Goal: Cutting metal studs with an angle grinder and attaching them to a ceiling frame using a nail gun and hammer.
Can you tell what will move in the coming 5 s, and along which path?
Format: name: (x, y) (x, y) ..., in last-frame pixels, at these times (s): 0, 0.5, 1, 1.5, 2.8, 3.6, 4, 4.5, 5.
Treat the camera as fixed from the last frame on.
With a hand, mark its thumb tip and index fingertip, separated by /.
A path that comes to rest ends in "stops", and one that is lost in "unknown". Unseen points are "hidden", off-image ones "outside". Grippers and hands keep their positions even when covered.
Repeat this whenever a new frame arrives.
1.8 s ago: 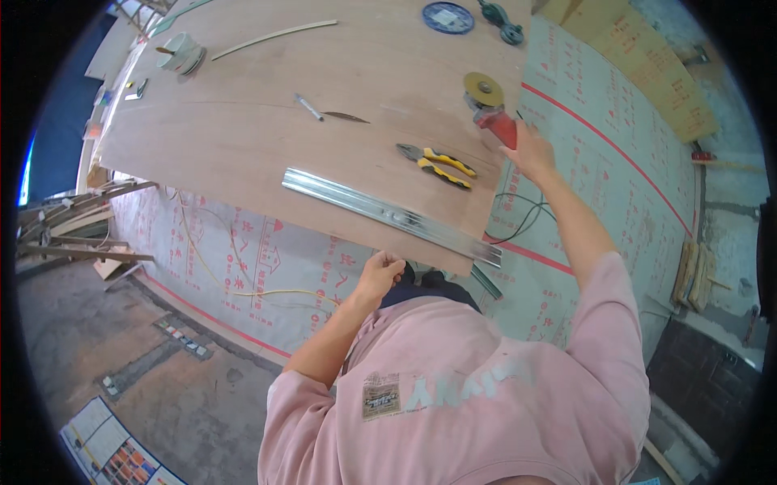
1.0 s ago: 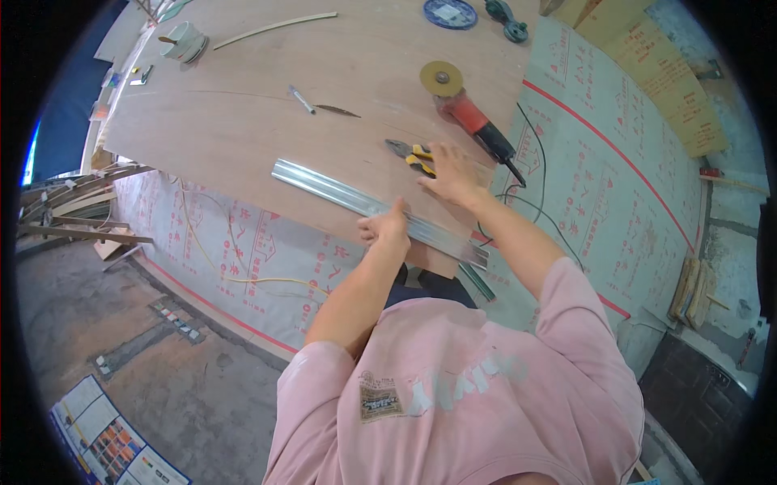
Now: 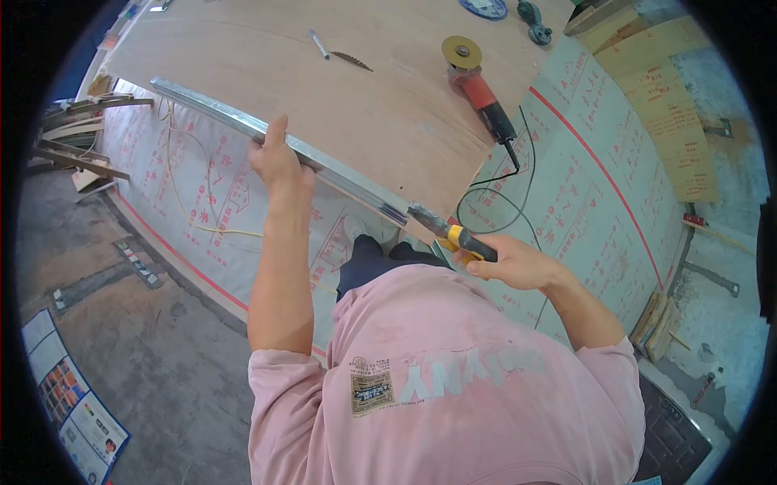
yellow and black pliers: (452, 234) (421, 238) (412, 242) (409, 244) (398, 229) (396, 243) (401, 239) (407, 231) (420, 157)
short metal stud: (282, 143) (262, 163) (255, 170) (253, 173) (192, 191) (204, 216) (206, 216) (205, 216) (218, 187)
left hand: (285, 119)/(275, 125) (260, 139)/(253, 147) (254, 147)/(250, 155) (252, 149)/(246, 159) (166, 164)/(167, 156) (160, 204)/(159, 173) (162, 203)/(161, 172) (170, 205)/(168, 170) (261, 167)/(249, 157)
right hand: (467, 268)/(459, 261) (430, 272)/(442, 268) (422, 274)/(426, 267) (417, 275)/(421, 271) (408, 257)/(411, 259) (418, 269)/(416, 252) (425, 268)/(424, 251) (421, 251)/(425, 243) (445, 187)/(451, 180)

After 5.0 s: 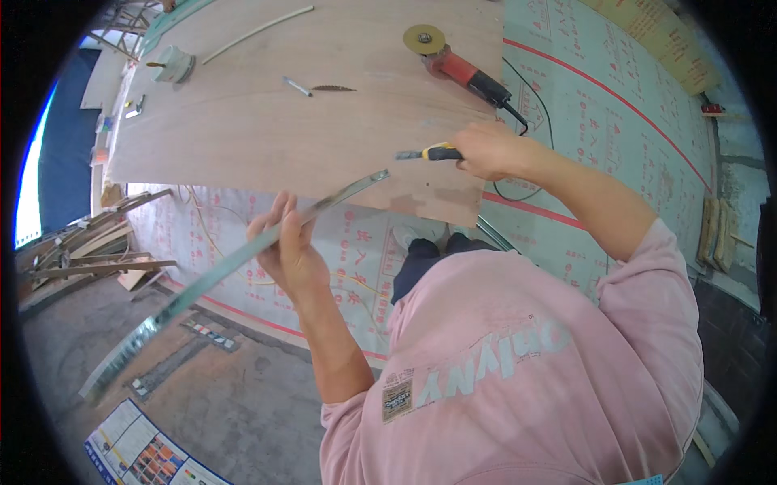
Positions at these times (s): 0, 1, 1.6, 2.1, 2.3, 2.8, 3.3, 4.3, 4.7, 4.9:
yellow and black pliers: (431, 153) (443, 163) (452, 169) (454, 172) (455, 166) (439, 165) (439, 164) (438, 171) (467, 154) (437, 164)
short metal stud: (257, 245) (289, 209) (295, 210) (295, 213) (297, 210) (298, 189) (307, 193) (316, 203) (303, 211) (319, 210)
left hand: (289, 215)/(276, 211) (251, 243)/(261, 226) (258, 243)/(267, 229) (258, 237)/(269, 228) (259, 232)/(272, 219) (257, 224)/(272, 200) (265, 225)/(282, 201) (283, 231)/(299, 209) (276, 239)/(288, 209) (286, 230)/(302, 205)
right hand: (464, 171)/(467, 163) (447, 185)/(447, 205) (455, 185)/(451, 204) (459, 188)/(453, 209) (462, 196)/(456, 209) (439, 189)/(428, 203) (437, 180)/(436, 205) (435, 181)/(444, 203) (450, 170)/(448, 183) (432, 187)/(438, 196)

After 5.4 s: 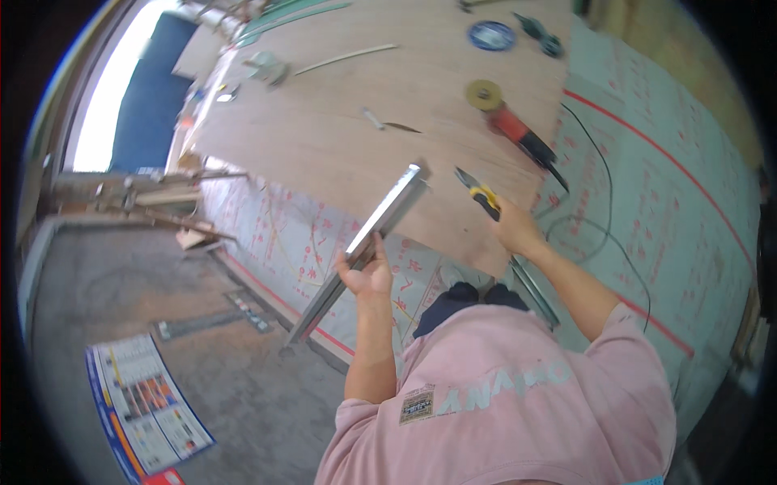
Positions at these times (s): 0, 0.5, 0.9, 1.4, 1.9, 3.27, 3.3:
short metal stud: (363, 246) (312, 253) (272, 250) (239, 212) (195, 185) (179, 112) (180, 111)
left hand: (338, 250)/(353, 239) (293, 255)/(306, 246) (266, 247)/(278, 240) (241, 239)/(232, 232) (204, 222)/(205, 223) (178, 129)/(178, 130) (179, 128)/(179, 129)
right hand: (490, 220)/(497, 206) (498, 210)/(496, 197) (274, 232)/(278, 226) (239, 180)/(242, 183) (185, 185)/(188, 179) (190, 133)/(194, 130) (190, 129)/(194, 126)

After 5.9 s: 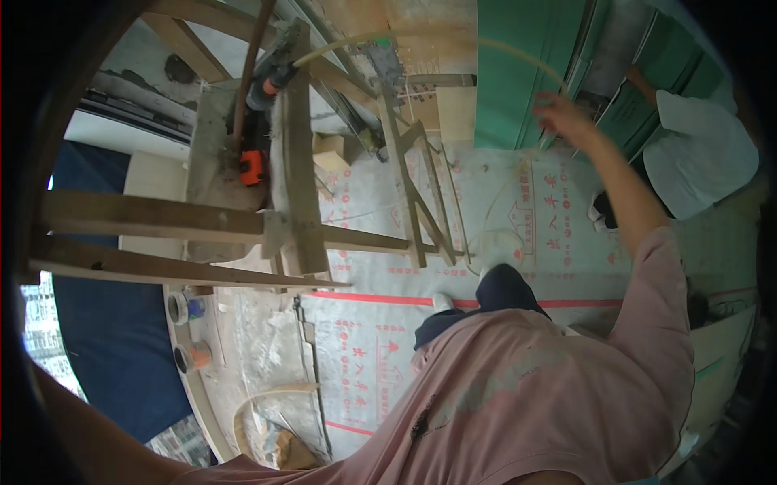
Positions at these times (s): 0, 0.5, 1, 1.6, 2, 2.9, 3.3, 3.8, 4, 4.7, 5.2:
short metal stud: hidden hidden hidden (54, 156) (69, 176) (96, 154) (78, 147) (91, 132) (102, 159) (156, 227) hidden
gray pneumatic nail gun: (267, 75) (267, 75) (267, 75) (267, 75) (267, 75) (252, 90) (268, 98) hidden hidden hidden (105, 38)
yellowish air hose: (467, 41) (406, 115) (409, 128) (406, 94) (406, 94) (406, 94) hidden hidden hidden hidden hidden
wooden-handled hammer: (248, 73) (248, 73) (248, 73) (248, 73) (232, 70) (162, 144) (162, 144) (162, 144) (162, 144) hidden hidden
right hand: (533, 104)/(533, 94) (512, 92)/(496, 77) (456, 66)/(443, 76) (353, 18)/(350, 16) (280, 17)/(262, 69) (283, 152)/(286, 146) (288, 131)/(297, 116) unknown

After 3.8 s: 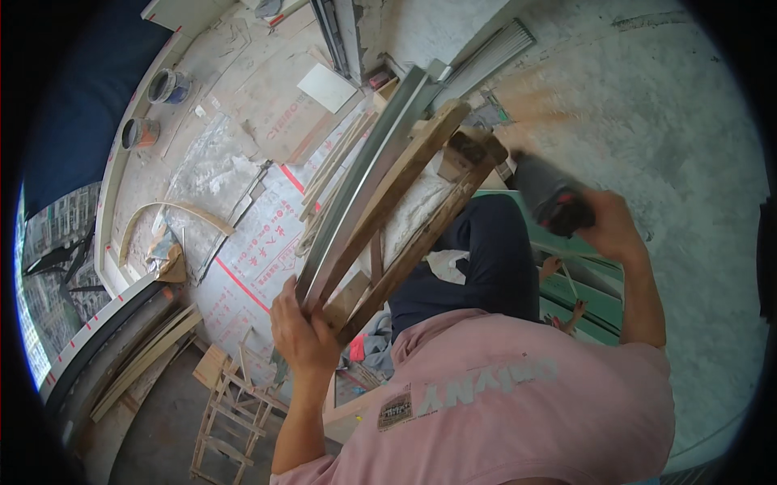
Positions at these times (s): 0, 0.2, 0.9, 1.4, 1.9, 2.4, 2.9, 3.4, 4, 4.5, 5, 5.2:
short metal stud: (346, 206) (324, 192) (303, 206) (729, 111) hidden hidden hidden hidden hidden hidden hidden hidden
gray pneumatic nail gun: (549, 195) (561, 119) (450, 118) (430, 105) (413, 96) (434, 112) (420, 108) (423, 98) (411, 102) (407, 100) (405, 101) (412, 97)
left hand: (311, 305)/(293, 276) (305, 306)/(282, 282) (247, 293)/(234, 278) unknown
right hand: (572, 225)/(563, 201) (534, 159)/(527, 150) (435, 174)/(432, 151) (419, 146)/(399, 116) (402, 134)/(408, 115) (420, 147)/(429, 132) (408, 146)/(421, 131) (412, 139)/(418, 124) (391, 136)/(401, 119) (388, 134)/(397, 120) (385, 138)/(393, 125) (393, 130)/(403, 119)

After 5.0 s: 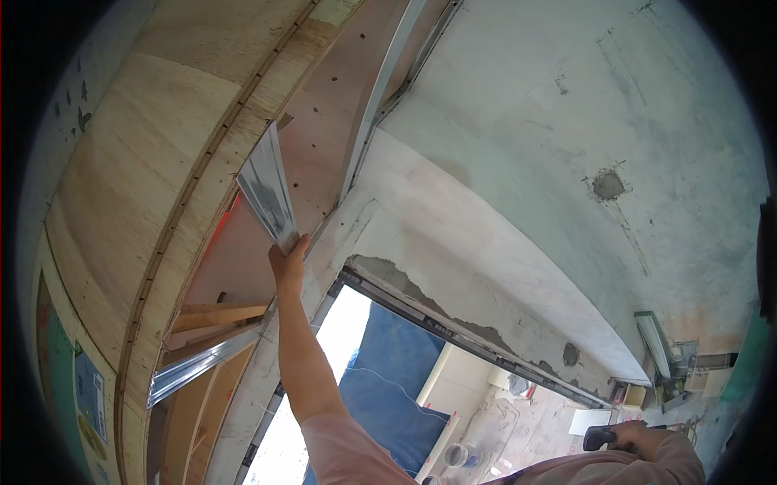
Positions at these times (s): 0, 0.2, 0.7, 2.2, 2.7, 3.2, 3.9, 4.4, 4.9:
short metal stud: (272, 198) (271, 198) (289, 186) (282, 136) (277, 132) (290, 121) stops
gray pneumatic nail gun: (602, 436) (602, 435) (569, 248) (470, 198) (430, 198) (425, 215) (421, 175) stops
left hand: (306, 236)/(295, 235) (305, 235)/(296, 236) (307, 236)/(299, 236) (305, 153)/(294, 162) (303, 150)/(296, 158) (306, 149)/(295, 159) (306, 151)/(300, 150) stops
right hand: (605, 453)/(610, 443) (606, 449)/(612, 438) (588, 300)/(582, 252) (555, 178)/(467, 135) (537, 145)/(453, 118) (523, 150)/(423, 130) (537, 99)/(410, 99) (540, 102)/(411, 94) (534, 113)/(415, 106)

